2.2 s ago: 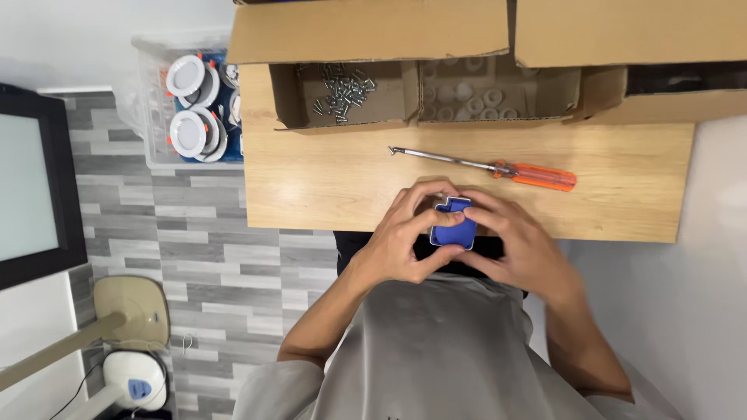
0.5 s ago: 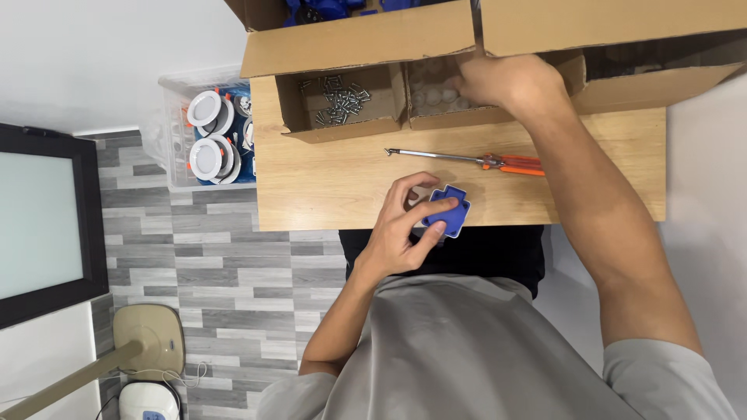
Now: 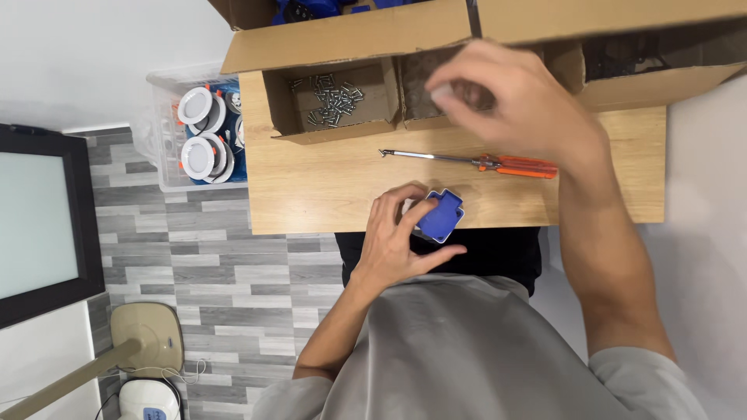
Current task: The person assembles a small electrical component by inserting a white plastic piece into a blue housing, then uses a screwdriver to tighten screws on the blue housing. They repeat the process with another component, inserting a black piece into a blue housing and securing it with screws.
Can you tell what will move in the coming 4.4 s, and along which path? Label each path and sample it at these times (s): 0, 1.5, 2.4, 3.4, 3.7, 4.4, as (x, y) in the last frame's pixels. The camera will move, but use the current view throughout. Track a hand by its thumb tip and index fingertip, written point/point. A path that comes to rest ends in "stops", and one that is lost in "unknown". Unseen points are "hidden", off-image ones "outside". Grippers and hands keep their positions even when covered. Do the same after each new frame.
blue and white socket housing: (438, 216) (432, 225) (440, 236) (464, 232) (461, 241) (442, 228)
small white plastic cap: (442, 93) (461, 213) (467, 224) (468, 222) (468, 221) hidden
left hand: (465, 249)/(434, 200) (438, 237)/(438, 217) (441, 251)/(447, 241) (459, 260)/(486, 267) (473, 287)/(479, 288) (446, 239)/(440, 222)
right hand: (439, 95)/(432, 91) (462, 221)/(459, 204) (471, 234)/(471, 222) (478, 187)/(488, 230) (469, 195)/(482, 247) (503, 179)/(531, 164)

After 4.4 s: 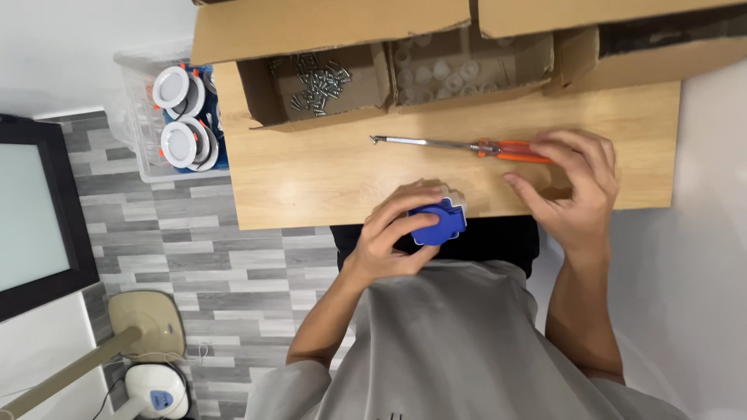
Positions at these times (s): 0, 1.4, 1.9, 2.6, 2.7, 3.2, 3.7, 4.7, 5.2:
blue and white socket housing: (438, 222) (438, 209) stops
orange-handled screwdriver: (475, 147) (499, 165) (507, 170) (510, 183) (510, 185) (558, 171) (500, 187) (473, 195) (473, 192)
small metal screw: (373, 140) hidden (379, 170) (401, 176) (404, 177) (435, 188) (447, 202) hidden hidden
left hand: (443, 234)/(436, 219) (398, 165)/(392, 138) (396, 171)/(401, 159) (369, 178)/(405, 153) (374, 175)/(409, 151) (442, 193)/(433, 157) (466, 249)/(457, 183) (460, 239)/(462, 186) (459, 238)/(459, 186)
right hand: (503, 167)/(533, 151) (528, 175)/(539, 158) (539, 179)/(549, 160) (554, 187)/(560, 179) (552, 187)/(557, 187) (651, 162)/(641, 122) (534, 189)/(519, 151) (446, 228)/(471, 154) (491, 197)/(487, 155)

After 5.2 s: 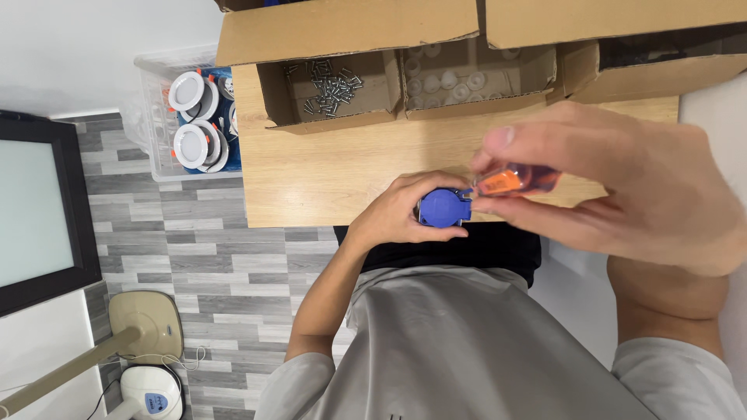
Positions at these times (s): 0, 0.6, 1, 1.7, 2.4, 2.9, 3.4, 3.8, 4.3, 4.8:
orange-handled screwdriver: (480, 187) (490, 206) (484, 195) (493, 216) (484, 206) (510, 223) (494, 207) (492, 210) (483, 207) (496, 209)
right hand: (497, 193)/(494, 151) (568, 203)/(487, 194) (477, 187)/(482, 168) (555, 220)/(482, 245) (436, 198)/(513, 205) (553, 222)/(480, 202) (457, 200)/(465, 198) (555, 232)/(482, 227) (465, 205)/(468, 179) (563, 218)/(472, 231)

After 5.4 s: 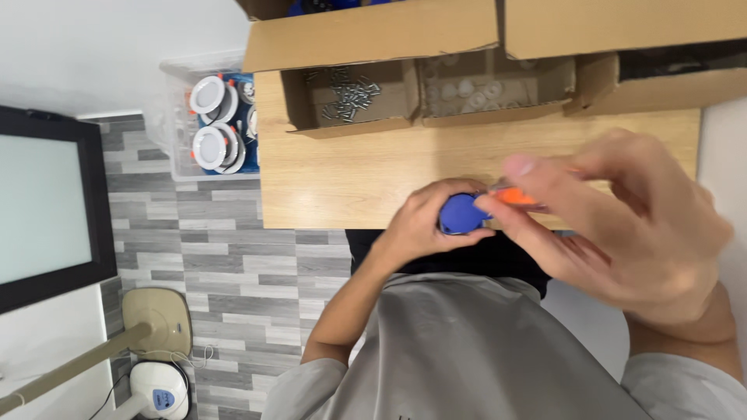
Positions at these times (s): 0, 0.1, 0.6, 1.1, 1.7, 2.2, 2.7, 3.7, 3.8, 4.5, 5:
orange-handled screwdriver: (500, 192) (498, 193) (519, 137) (403, 89) (429, 89) (532, 148) (549, 189) (592, 202) (604, 206) (569, 221) (529, 222)
small metal screw: hidden hidden hidden hidden (373, 79) (374, 127) (393, 182) (439, 209) (446, 214) (479, 223) (475, 222)
left hand: (489, 238)/(479, 191) (493, 234)/(477, 187) (488, 232)/(474, 190) (488, 234)/(470, 186) (489, 235)/(471, 187) (406, 187)/(397, 155) (398, 188)/(399, 175) (426, 208)/(435, 203) (431, 214)/(445, 209) (461, 236)/(474, 188) (465, 239)/(475, 193)
right hand: (489, 185)/(520, 170) (486, 184)/(534, 164) (613, 137)/(601, 139) (427, 101)/(439, 89) (464, 104)/(487, 91) (621, 167)/(679, 157) (640, 199)/(687, 185) (700, 212)/(671, 177) (725, 219)/(675, 175) (632, 247)/(596, 199) (581, 235)/(584, 192)

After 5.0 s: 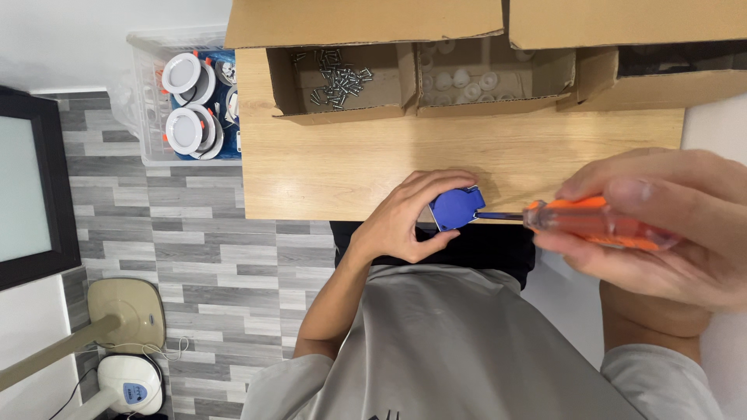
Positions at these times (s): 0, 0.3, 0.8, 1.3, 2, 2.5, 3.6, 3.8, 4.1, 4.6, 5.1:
orange-handled screwdriver: (530, 216) (532, 224) (525, 232) (523, 230) (522, 231) (520, 229) (516, 232) (521, 236) (514, 236) (516, 240) (514, 244)
right hand: (582, 230)/(588, 186) (510, 240)/(607, 183) (601, 252)/(526, 229) (516, 238)/(564, 208) (555, 259)/(552, 213) (530, 264)/(554, 226) (510, 248)/(548, 230) (588, 257)/(563, 254) (533, 275)/(555, 246) (480, 294)/(541, 245) (558, 280)/(542, 269)

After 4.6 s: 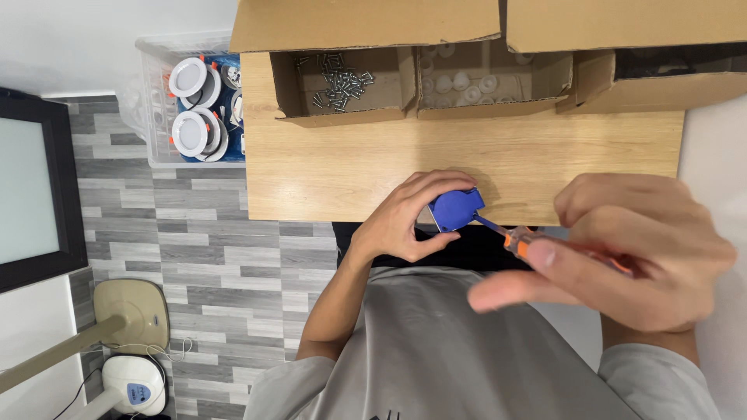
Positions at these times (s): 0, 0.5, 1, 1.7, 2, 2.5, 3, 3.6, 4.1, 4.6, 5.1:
orange-handled screwdriver: (512, 238) (511, 242) (505, 235) (509, 230) (508, 233) (511, 229) (513, 236) (504, 219) (534, 202) (439, 90) (410, 78)
left hand: (460, 234)/(470, 187) (461, 234)/(470, 187) (461, 234)/(470, 187) (460, 234)/(470, 187) (461, 236)/(470, 188) (464, 238)/(469, 187) (465, 238)/(470, 186) (466, 244)/(463, 183) (467, 241)/(456, 178) stops
right hand: (477, 291)/(536, 242) (554, 277)/(537, 266) (497, 284)/(520, 240) (499, 245)/(526, 242) (579, 258)/(529, 257) (531, 261)/(535, 235) (574, 269)/(537, 226) (513, 260)/(561, 212) (578, 249)/(610, 194) (489, 115)/(521, 97) (443, 93)/(460, 72)

